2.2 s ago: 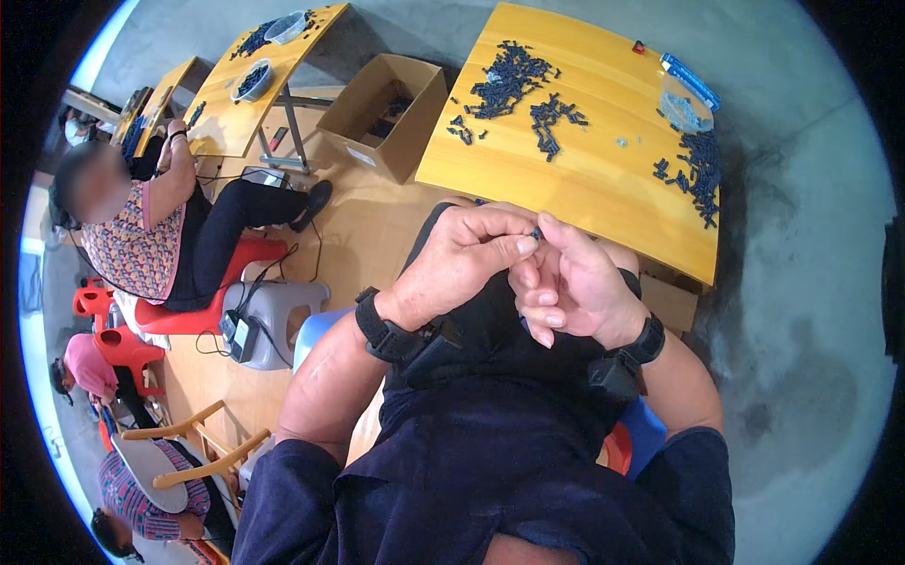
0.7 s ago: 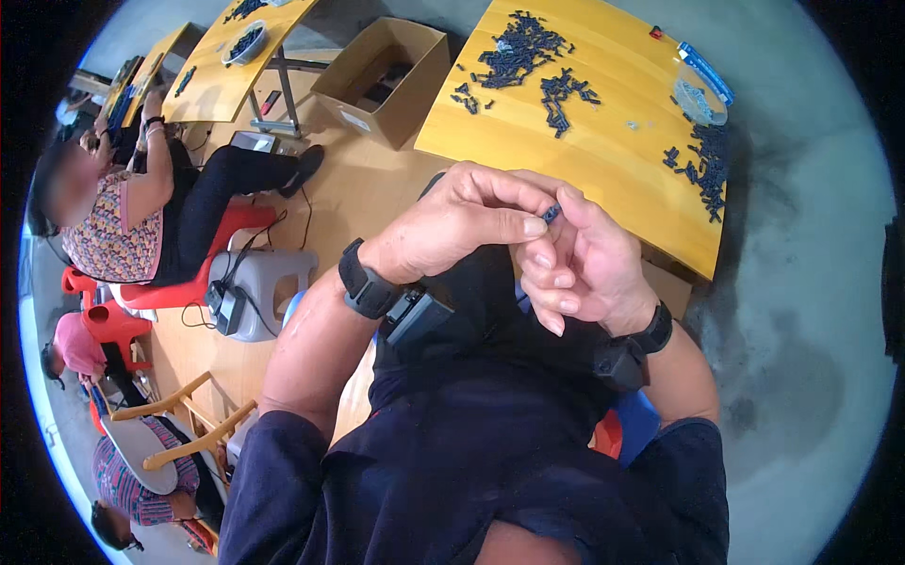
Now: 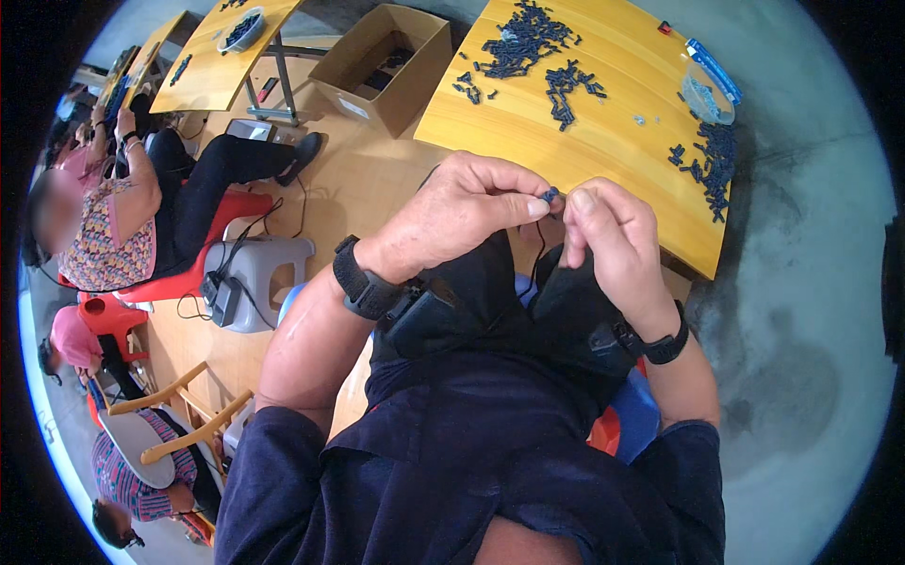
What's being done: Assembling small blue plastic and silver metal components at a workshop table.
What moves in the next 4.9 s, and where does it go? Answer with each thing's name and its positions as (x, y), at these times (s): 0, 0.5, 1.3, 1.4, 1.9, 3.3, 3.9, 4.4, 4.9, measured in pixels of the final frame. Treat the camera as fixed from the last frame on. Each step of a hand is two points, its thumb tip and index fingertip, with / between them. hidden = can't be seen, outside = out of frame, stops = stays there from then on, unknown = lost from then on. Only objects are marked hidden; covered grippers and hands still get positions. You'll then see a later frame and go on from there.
small blue plastic connector assembly: (549, 195) (553, 194) (561, 192) (565, 195) (562, 207) (572, 188) (572, 209) (578, 231) (580, 227)
left hand: (542, 210)/(554, 205) (546, 220)/(552, 227) (551, 206)/(567, 198) (553, 205)/(568, 199) (556, 215)/(566, 217) (562, 201)/(576, 191) (566, 217)/(581, 215) (573, 237)/(595, 235) (574, 240)/(593, 233)
right hand: (581, 188)/(564, 227) (551, 214)/(563, 226) (597, 161)/(556, 241) (597, 158)/(558, 242) (574, 169)/(568, 242) (604, 151)/(569, 224) (581, 173)/(570, 243) (592, 199)/(576, 258) (577, 192)/(579, 262)

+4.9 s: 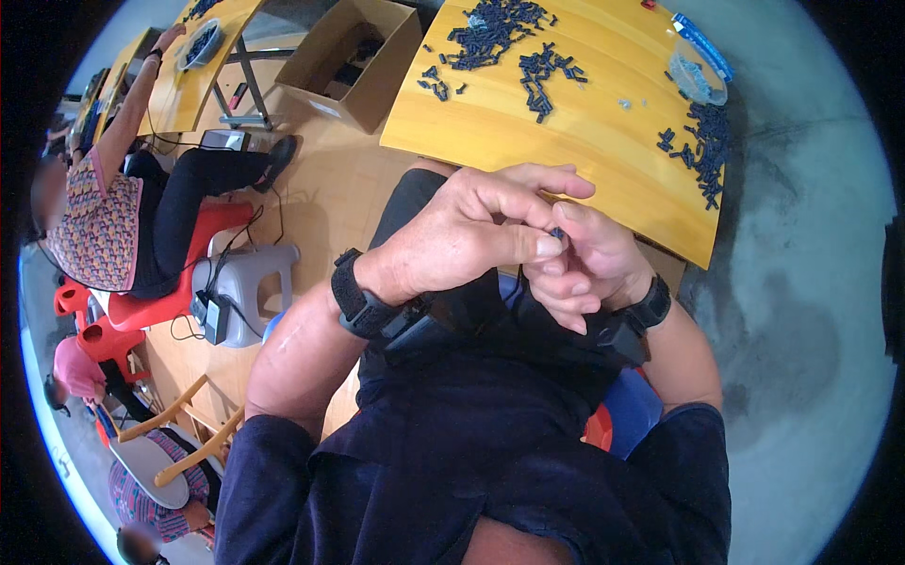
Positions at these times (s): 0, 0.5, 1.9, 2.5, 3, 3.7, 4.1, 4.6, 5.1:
small blue plastic connector assembly: (559, 234) (554, 240) (666, 133) hidden hidden hidden hidden hidden hidden
small blue plastic housing: hidden hidden hidden hidden (553, 104) (493, 157) (466, 156) (470, 151) (462, 145)
left hand: (552, 250)/(574, 241) (552, 252)/(572, 249) (467, 206)/(468, 191) (469, 218)/(471, 203) (466, 214)/(469, 201) (490, 171)/(506, 162) (463, 162)/(476, 158) (470, 163)/(472, 149) (464, 155)/(471, 140)
right hand: (554, 195)/(560, 271) (548, 203)/(563, 272) (645, 147)/(651, 147) (555, 113)/(560, 109) (558, 110)/(562, 108) (500, 170)/(496, 170) (492, 171)/(493, 166) (584, 92)/(589, 94) (590, 85)/(594, 89)

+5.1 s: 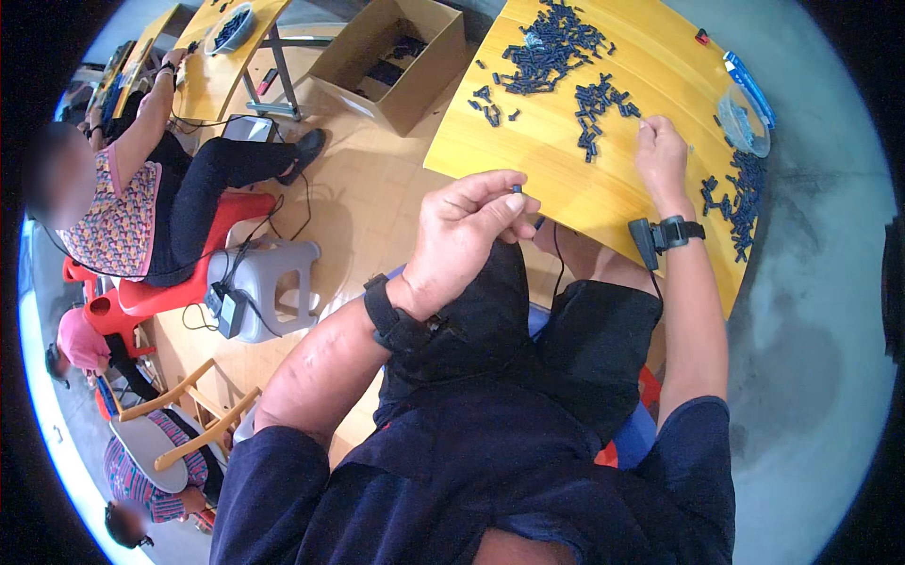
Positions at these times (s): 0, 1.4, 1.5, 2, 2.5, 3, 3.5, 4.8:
small blue plastic housing: (516, 189) (574, 247) (575, 247) (577, 242) (581, 240) (574, 235) (583, 245) (556, 228)
left hand: (517, 201)/(525, 184) (551, 240)/(569, 238) (552, 240)/(571, 240) (559, 240)/(575, 241) (561, 235)/(577, 236) (557, 231)/(572, 231) (561, 241)/(579, 241) (540, 232)/(560, 234)
right hand: (642, 123)/(644, 126) (596, 256)/(584, 251) (593, 253)/(582, 249) (595, 254)/(584, 245) (604, 248)/(593, 240) (590, 251)/(587, 239) (590, 257)/(588, 245) (567, 238)/(569, 228)

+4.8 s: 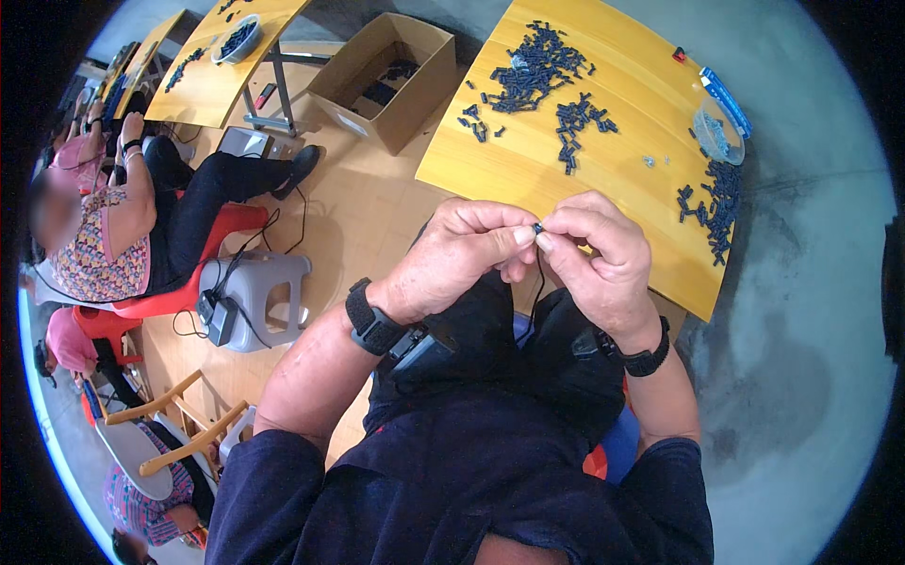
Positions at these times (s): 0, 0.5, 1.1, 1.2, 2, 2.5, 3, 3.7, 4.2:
small blue plastic housing: (537, 227) (528, 242) (528, 248) (526, 249) (522, 244) (520, 250) (542, 245) (581, 280) (585, 290)
small blue plastic sleeve: hidden hidden hidden (506, 87) (523, 89) (669, 163) (669, 163) (620, 285) (610, 306)
left hand: (524, 231)/(542, 233) (528, 248)/(537, 250) (524, 253)/(531, 260) (524, 257)/(529, 262) (521, 252)/(527, 256) (519, 256)/(523, 261) (539, 251)/(545, 250) (575, 291)/(589, 282) (581, 302)/(594, 291)
right hand: (548, 236)/(549, 225) (543, 244)/(538, 240) (543, 116)/(539, 108) (537, 114)/(533, 105) (541, 123)/(541, 125) (649, 170)/(648, 165) (619, 165)/(618, 162) (621, 269)/(610, 256) (610, 287)/(603, 276)

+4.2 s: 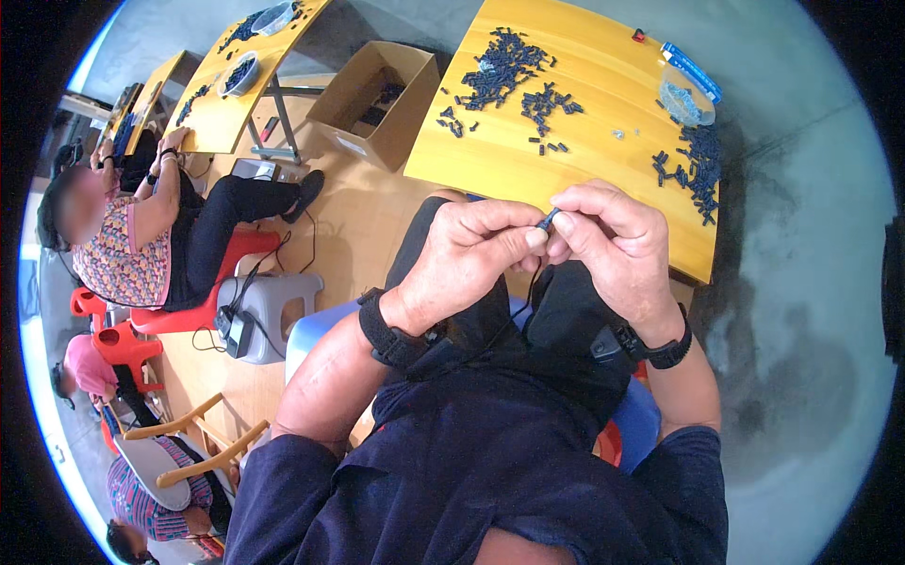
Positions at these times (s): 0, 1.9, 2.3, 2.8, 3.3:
small blue plastic housing: (543, 226) (560, 214) (551, 214) (552, 208) (552, 202)
small blue plastic sleeve: (552, 216) (561, 205) (550, 203) (551, 196) (552, 188)
left hand: (540, 236)/(554, 227) (556, 228)/(567, 216) (548, 223)/(565, 214) (546, 227)/(551, 227) (546, 217)/(555, 205)
right hand: (565, 218)/(555, 207) (582, 174)/(553, 254) (568, 191)/(552, 231) (557, 206)/(550, 213) (585, 171)/(555, 228)

